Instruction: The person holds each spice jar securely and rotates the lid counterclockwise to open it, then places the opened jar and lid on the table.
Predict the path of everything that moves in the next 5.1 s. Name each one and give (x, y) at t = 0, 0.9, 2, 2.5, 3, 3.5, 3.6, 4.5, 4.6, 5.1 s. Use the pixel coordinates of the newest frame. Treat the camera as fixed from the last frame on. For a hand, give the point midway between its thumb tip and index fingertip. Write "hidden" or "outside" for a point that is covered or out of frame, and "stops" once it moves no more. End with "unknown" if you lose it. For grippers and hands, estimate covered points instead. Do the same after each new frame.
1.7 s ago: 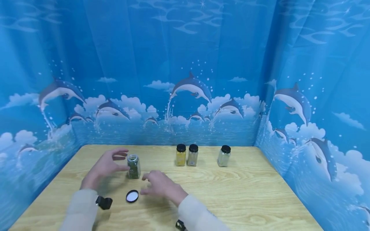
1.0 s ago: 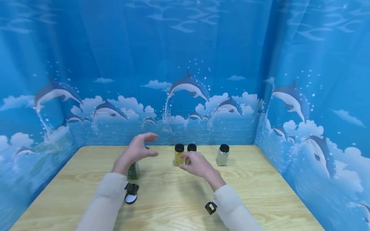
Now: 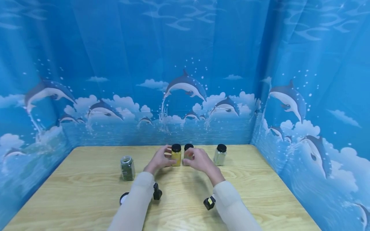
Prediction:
glass jar of yellow spice: (176, 158) (172, 168) (170, 175) (170, 177) (169, 179) stops
black lid of the yellow spice jar: (176, 148) (172, 157) (170, 163) (169, 165) stops
left hand: (175, 155) (171, 165) (168, 174) (168, 176) (167, 178) (168, 179) stops
right hand: (183, 158) (175, 158) (171, 163) (169, 167) stops

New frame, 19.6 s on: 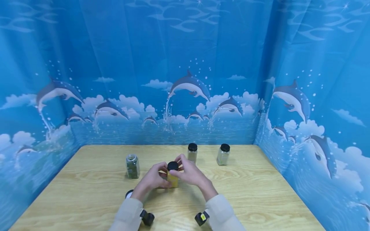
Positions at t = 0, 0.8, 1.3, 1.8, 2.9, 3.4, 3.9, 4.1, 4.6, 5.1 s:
black lid of the yellow spice jar: (173, 166) (173, 166) (172, 166) (173, 166) (173, 165) (173, 165) (172, 166) (173, 166) (173, 164) (177, 160)
right hand: (172, 167) (171, 165) (172, 168) (171, 167) (172, 167) (171, 165) (172, 167) (172, 167) (172, 165) (175, 159)

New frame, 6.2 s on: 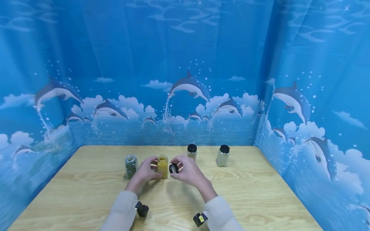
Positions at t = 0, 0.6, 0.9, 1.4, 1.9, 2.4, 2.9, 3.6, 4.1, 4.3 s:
black lid of the yellow spice jar: (174, 169) (167, 182) (164, 188) (162, 194) (165, 196) (165, 196) (165, 196) hidden hidden hidden
black-lidded glass jar of beige spice: (192, 153) (192, 153) (192, 153) (192, 153) (192, 153) (192, 153) (192, 153) (193, 157) (194, 162) (194, 162)
left hand: (161, 170) (154, 168) (151, 169) (152, 168) (160, 158) (181, 148) (189, 149) (191, 155) (192, 161) (192, 163)
right hand: (170, 170) (163, 185) (161, 192) (160, 199) (166, 187) (189, 168) (199, 164) (202, 163) stops

